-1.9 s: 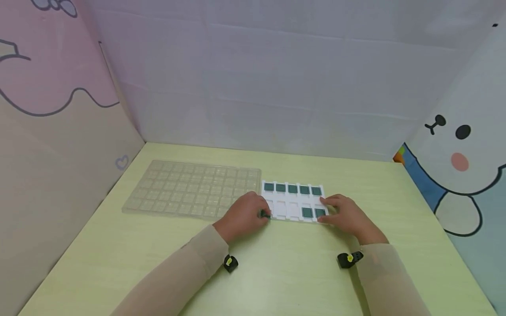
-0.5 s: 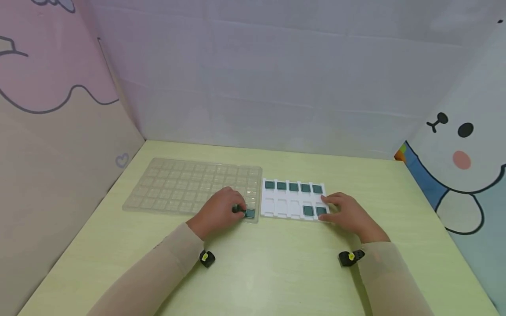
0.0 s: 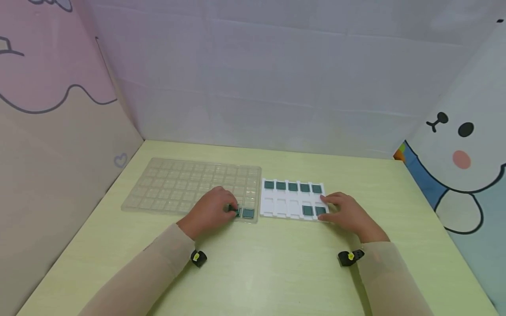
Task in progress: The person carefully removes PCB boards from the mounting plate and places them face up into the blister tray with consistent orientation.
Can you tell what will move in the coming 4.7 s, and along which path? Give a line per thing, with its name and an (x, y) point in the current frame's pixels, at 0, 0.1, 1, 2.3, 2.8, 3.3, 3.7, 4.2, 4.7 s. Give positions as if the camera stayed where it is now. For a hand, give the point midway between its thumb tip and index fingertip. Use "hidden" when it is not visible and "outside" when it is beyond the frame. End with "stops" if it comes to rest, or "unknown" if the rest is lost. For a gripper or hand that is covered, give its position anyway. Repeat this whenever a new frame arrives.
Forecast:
small green square PCB: (232, 209) (231, 209) (222, 210) stops
left hand: (234, 213) (233, 213) (224, 213) (224, 215) (231, 212) (240, 209) (249, 208) (258, 207) (268, 210)

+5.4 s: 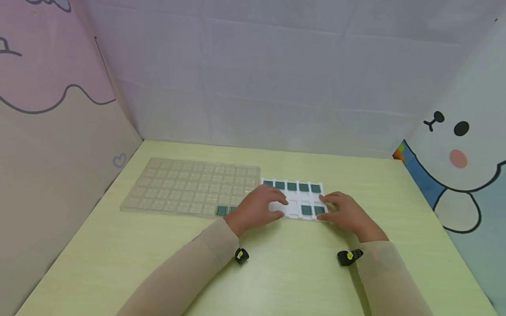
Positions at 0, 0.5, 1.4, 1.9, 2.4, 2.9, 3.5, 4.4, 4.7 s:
left hand: (284, 210) (295, 213) (309, 214) stops

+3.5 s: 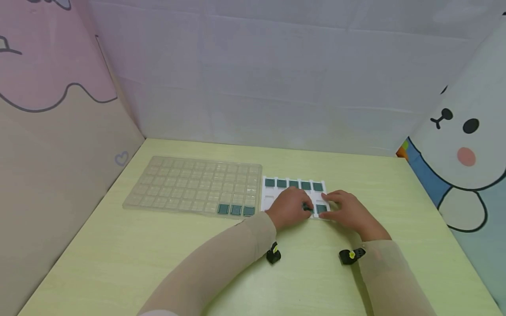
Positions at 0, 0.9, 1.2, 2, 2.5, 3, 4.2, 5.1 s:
small green square PCB: (308, 208) (308, 209) (307, 209) (304, 211) (300, 212) (296, 213) (288, 217) (276, 219)
left hand: (310, 211) (311, 212) (310, 213) (306, 215) (302, 216) (297, 217) (289, 220) (276, 222)

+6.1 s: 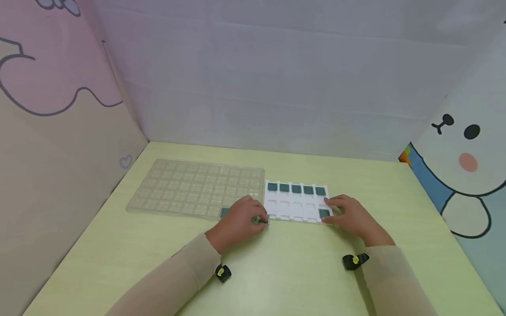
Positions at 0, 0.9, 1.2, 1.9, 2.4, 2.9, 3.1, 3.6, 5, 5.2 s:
small green square PCB: (263, 220) (254, 220) (250, 218) (236, 214) (228, 214) (221, 212) (218, 212) (214, 212) stops
left hand: (264, 224) (255, 223) (252, 222) (237, 217) (230, 216) (222, 215) (219, 215) stops

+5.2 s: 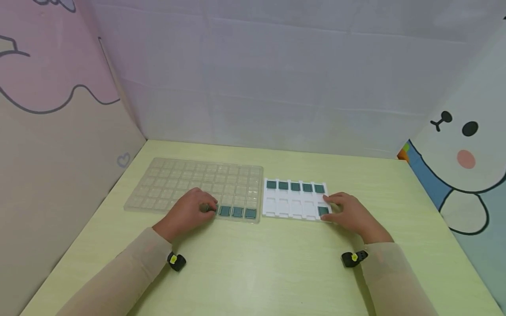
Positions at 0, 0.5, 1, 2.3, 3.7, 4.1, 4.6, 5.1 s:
left hand: (215, 213) (227, 209) (245, 205) (276, 208) (308, 206) (310, 207) (314, 208) (317, 208)

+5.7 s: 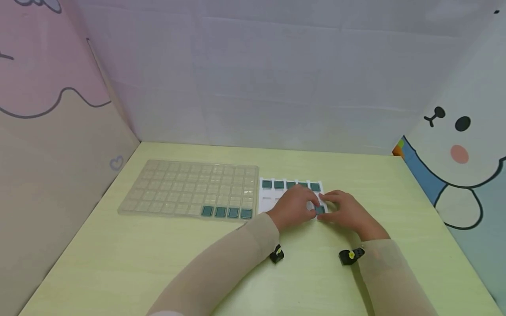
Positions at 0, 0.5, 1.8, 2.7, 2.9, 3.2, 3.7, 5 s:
small green square PCB: (320, 210) (320, 210) (321, 210) (315, 207) (313, 206) (311, 208) (305, 211) (287, 215)
left hand: (316, 210) (317, 212) (320, 214) (313, 211) (310, 210) (308, 212) (302, 216) (285, 219)

